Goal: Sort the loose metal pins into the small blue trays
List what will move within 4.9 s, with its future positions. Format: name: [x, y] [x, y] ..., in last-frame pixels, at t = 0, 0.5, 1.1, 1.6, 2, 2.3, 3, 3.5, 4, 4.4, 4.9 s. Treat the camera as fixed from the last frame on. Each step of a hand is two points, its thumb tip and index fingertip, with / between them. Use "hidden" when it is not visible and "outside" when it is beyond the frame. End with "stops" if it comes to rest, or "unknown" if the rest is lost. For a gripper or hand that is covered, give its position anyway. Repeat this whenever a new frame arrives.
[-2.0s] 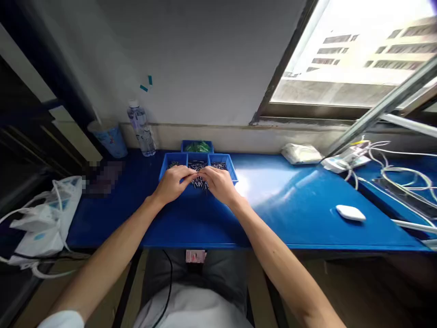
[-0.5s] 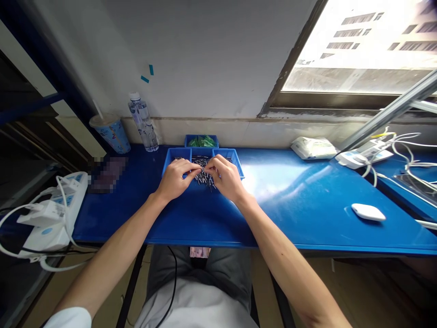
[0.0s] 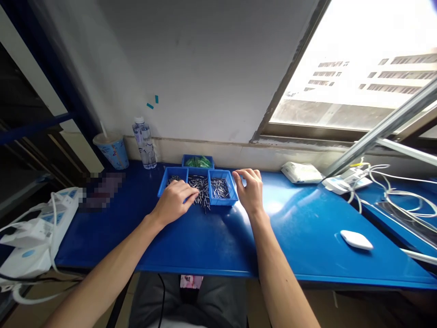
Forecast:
small metal pin: hidden hidden hidden hidden hidden [209, 208] [207, 199] [200, 190] stops
left hand: [198, 192]/[199, 193] [208, 211]/[210, 210] [208, 212]/[211, 212] [205, 211]/[209, 210] [204, 210]/[210, 209] [199, 207]/[209, 209] [198, 203]/[202, 208] [196, 190]/[199, 190] [199, 191]/[200, 192] stops
right hand: [234, 172]/[233, 175] [226, 172]/[224, 179] [219, 177]/[219, 185] [213, 180]/[214, 187] [210, 181]/[211, 188] [215, 175]/[216, 184] [208, 193]/[211, 201] [203, 189]/[202, 193] [203, 188]/[205, 195] [204, 187]/[202, 192] [203, 187]/[205, 196]

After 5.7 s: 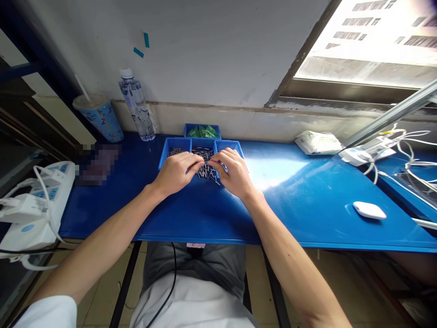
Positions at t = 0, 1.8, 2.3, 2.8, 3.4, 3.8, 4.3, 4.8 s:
left hand: [204, 163]/[203, 165] [203, 167]/[203, 169] [203, 166]/[203, 168] [213, 182]/[212, 182] [215, 185]/[219, 185] [206, 165]/[204, 164] [206, 166]/[208, 164] [205, 164]/[203, 166]

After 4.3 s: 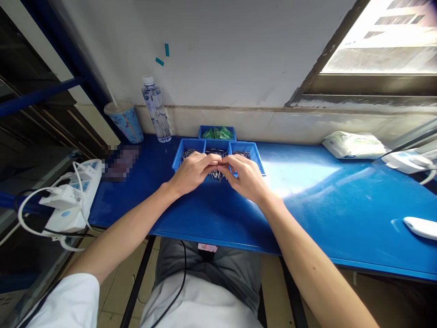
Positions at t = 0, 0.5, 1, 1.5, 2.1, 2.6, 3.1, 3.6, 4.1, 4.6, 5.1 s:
left hand: [220, 166]/[221, 164] [218, 164]/[216, 166] [217, 165]/[217, 168] [216, 163]/[214, 165] [218, 162]/[216, 164] [217, 165]/[217, 167] [217, 162]/[214, 166] [215, 161]/[213, 164] [209, 168]/[209, 164] [208, 171]/[208, 172] [212, 164]/[212, 165]
right hand: [219, 167]/[221, 169] [225, 162]/[226, 168] [221, 164]/[219, 171] [225, 162]/[228, 169] [224, 161]/[227, 170] [220, 164]/[220, 171] [221, 162]/[224, 169] [226, 160]/[227, 167] [242, 150]/[245, 159] [234, 154]/[238, 160] [217, 169]/[221, 174]

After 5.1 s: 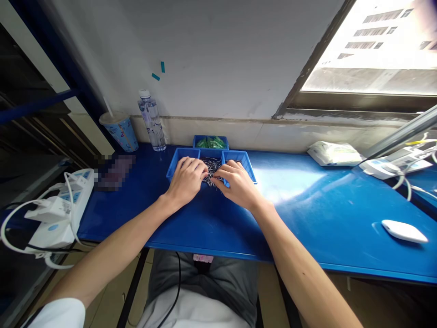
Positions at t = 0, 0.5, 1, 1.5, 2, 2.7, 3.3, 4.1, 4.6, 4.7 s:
right hand: [211, 178]/[215, 182] [210, 179]/[212, 183] [211, 174]/[213, 177] [216, 172]/[212, 177] [216, 171]/[212, 176] [218, 169]/[215, 175] [218, 171]/[215, 177] [221, 167]/[220, 173] [215, 172]/[214, 178] [215, 171]/[213, 177]

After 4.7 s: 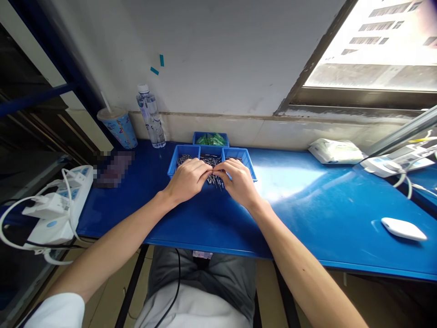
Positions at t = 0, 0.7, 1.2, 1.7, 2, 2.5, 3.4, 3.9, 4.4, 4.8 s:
right hand: [215, 168]/[213, 174] [220, 165]/[219, 171] [244, 150]/[244, 154] [210, 173]/[210, 177] [214, 170]/[212, 175] [211, 171]/[214, 173] [219, 166]/[216, 173] [218, 167]/[216, 174] [214, 168]/[221, 181] [218, 165]/[219, 173]

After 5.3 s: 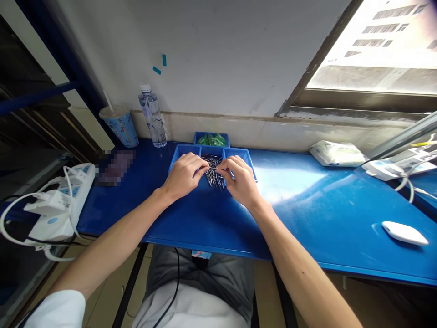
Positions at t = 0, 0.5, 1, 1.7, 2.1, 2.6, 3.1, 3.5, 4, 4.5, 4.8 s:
left hand: [209, 167]/[208, 170] [216, 174]/[214, 174] [211, 167]/[209, 170] [209, 179]/[211, 179] [207, 181]/[210, 184] [211, 179]/[214, 182] [218, 176]/[211, 173] [219, 179]/[212, 176] [212, 166]/[211, 167] [215, 171]/[213, 172] [212, 168]/[209, 172]
right hand: [220, 167]/[220, 175] [213, 169]/[226, 182] [219, 166]/[216, 173] [238, 153]/[238, 157] [231, 157]/[230, 163] [229, 158]/[228, 166] [213, 173]/[222, 185] [210, 174]/[216, 184] [222, 165]/[222, 173] [215, 167]/[221, 179] [218, 167]/[215, 174]

